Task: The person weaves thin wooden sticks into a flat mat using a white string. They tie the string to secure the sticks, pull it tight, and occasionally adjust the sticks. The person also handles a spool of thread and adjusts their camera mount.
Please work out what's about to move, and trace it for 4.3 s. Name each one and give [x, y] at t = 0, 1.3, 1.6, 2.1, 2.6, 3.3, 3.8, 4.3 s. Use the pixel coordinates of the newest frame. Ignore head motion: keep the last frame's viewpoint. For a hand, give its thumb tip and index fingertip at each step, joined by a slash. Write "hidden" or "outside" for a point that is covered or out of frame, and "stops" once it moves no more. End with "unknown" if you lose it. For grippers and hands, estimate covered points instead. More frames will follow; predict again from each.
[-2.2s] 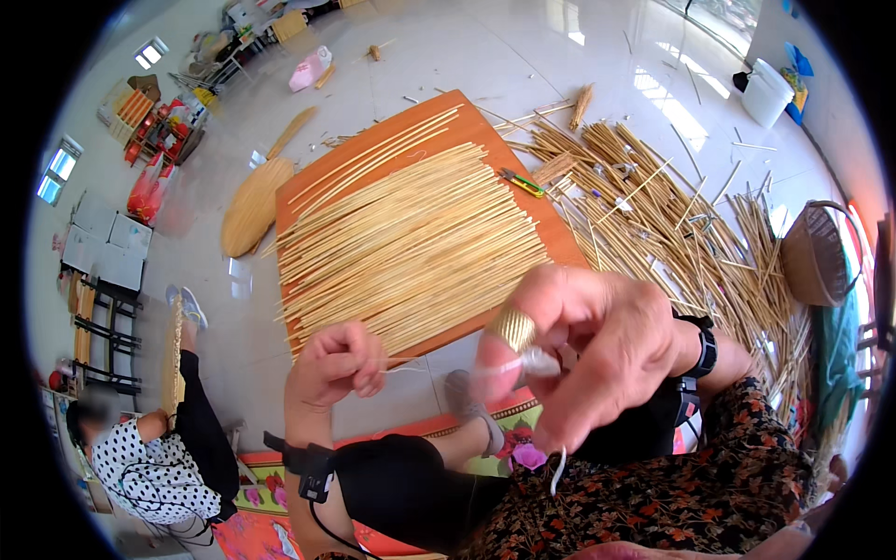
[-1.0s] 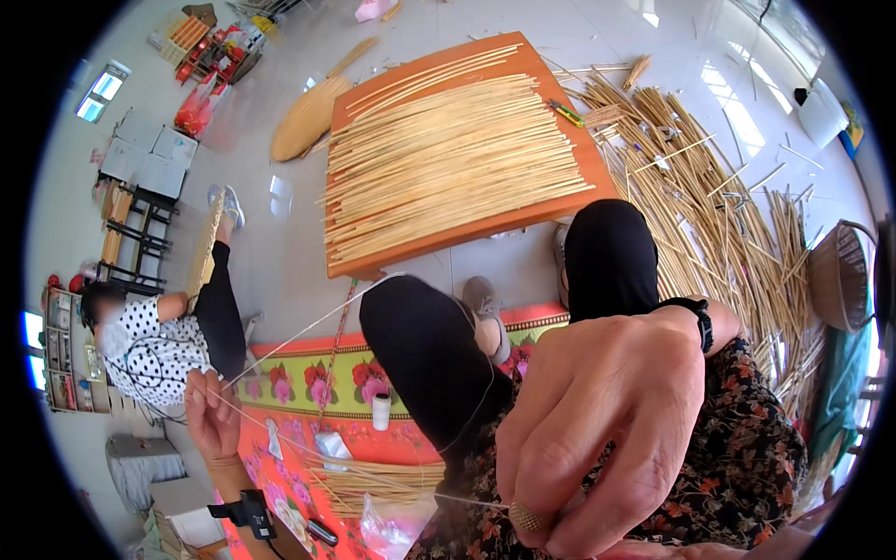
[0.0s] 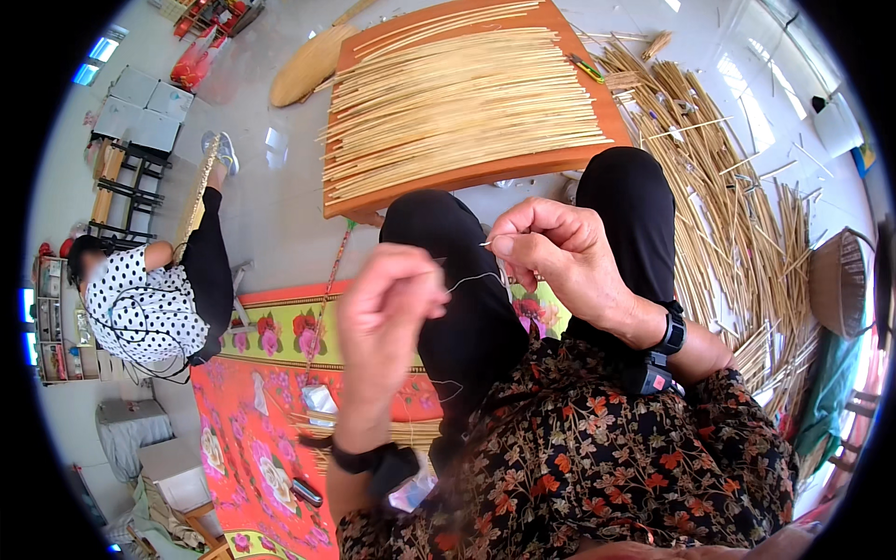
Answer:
white string: [473, 279] [517, 216] [525, 217] [526, 215] [529, 216] [526, 216] [531, 233] [438, 314]
curved metal needle: [489, 244] [526, 209] [533, 202] [536, 203] [541, 203] [543, 201] [549, 211] [380, 282]
left hand: [419, 275]/[424, 273] [516, 224]/[526, 223] [521, 223]/[530, 222] [524, 220]/[529, 219] [527, 222]/[534, 217] [523, 223]/[530, 219] [530, 237]/[534, 235] [385, 301]/[393, 302]
right hand: [503, 237]/[500, 249] [531, 210]/[531, 219] [539, 208]/[542, 214] [542, 210]/[548, 215] [544, 209]/[550, 215] [537, 211]/[539, 209] [540, 218]/[539, 223] [408, 284]/[405, 269]

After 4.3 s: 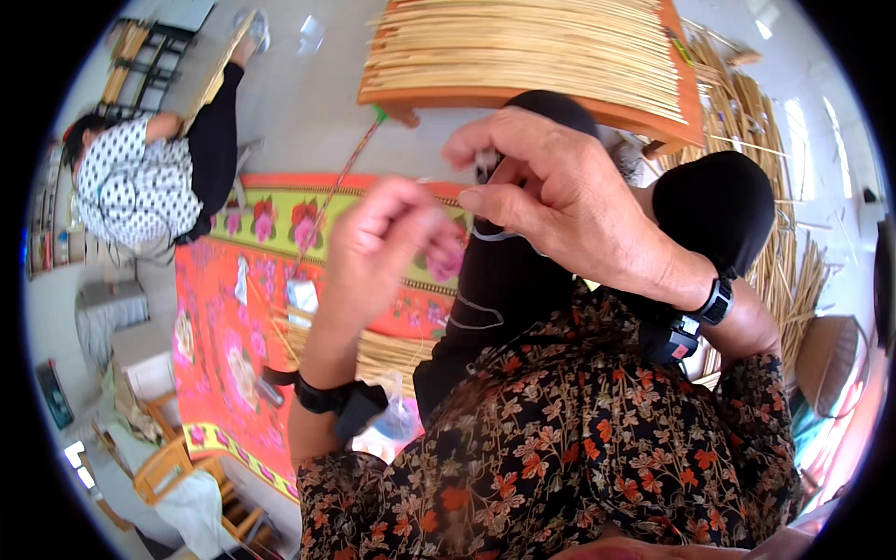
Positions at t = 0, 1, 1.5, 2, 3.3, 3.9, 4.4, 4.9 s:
white string: [486, 235] [474, 218] [478, 221] [491, 233] hidden hidden hidden hidden
black rectangular case: hidden hidden hidden hidden [661, 527] hidden hidden [624, 441]
left hand: [426, 204]/[435, 208] [408, 275]/[410, 276] [412, 273]/[406, 261] [295, 304]/[299, 310] [690, 126]/[680, 128] [756, 151]/[736, 158] [753, 139]/[734, 149] [767, 179]/[749, 180]
right hand: [478, 191]/[476, 172] [513, 204]/[497, 190] [556, 195]/[538, 158] [642, 184]/[627, 152] [740, 409]/[744, 398] [602, 468]/[580, 482] [609, 476]/[592, 487] [609, 421]/[618, 439]

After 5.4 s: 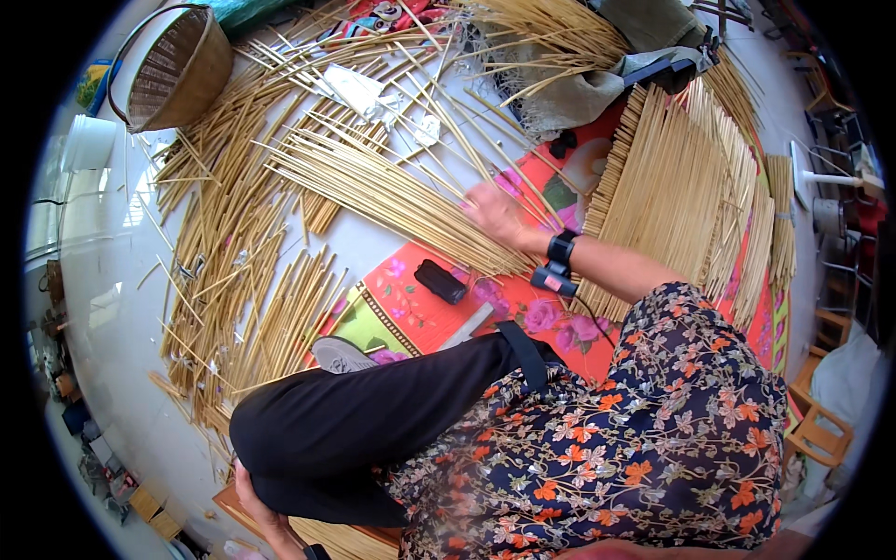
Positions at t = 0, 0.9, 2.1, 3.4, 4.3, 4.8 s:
small black plastic camera cap: [568, 139] hidden [252, 463] [285, 547] hidden hidden
small black plastic camera cap: [557, 148] hidden [305, 443] [291, 523] [300, 554] outside
left hand: [236, 467]/[247, 451] [241, 479]/[258, 468] [223, 424]/[227, 405] [202, 415]/[201, 406] [203, 411]/[205, 406] [222, 387]/[223, 381]
right hand: [472, 209]/[472, 196] [567, 161]/[567, 153] [295, 355]/[269, 362] [314, 488]/[290, 485] [322, 521]/[300, 533] [331, 528]/[312, 543]

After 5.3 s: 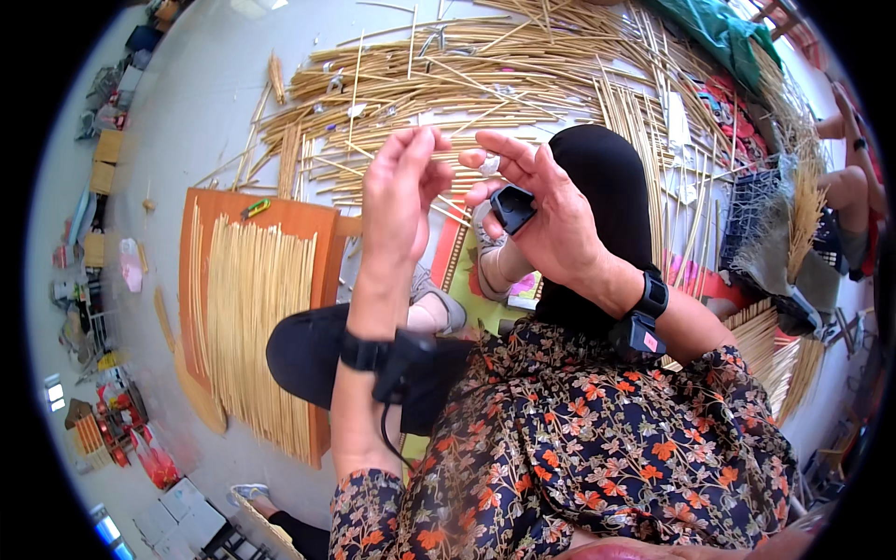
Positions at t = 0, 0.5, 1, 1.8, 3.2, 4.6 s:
small black plastic camera cap: [512, 209] [498, 208] [544, 259] [574, 286] [646, 244] hidden
left hand: [428, 145]/[430, 137] [499, 231]/[489, 179] [541, 279]/[553, 219] [560, 311]/[593, 267] [639, 263]/[654, 215] [602, 251]/[641, 182]
right hand: [540, 148]/[479, 140] [533, 140]/[464, 149] [516, 100]/[469, 117] [508, 103]/[471, 119] [526, 75]/[499, 82] [638, 145]/[610, 133]

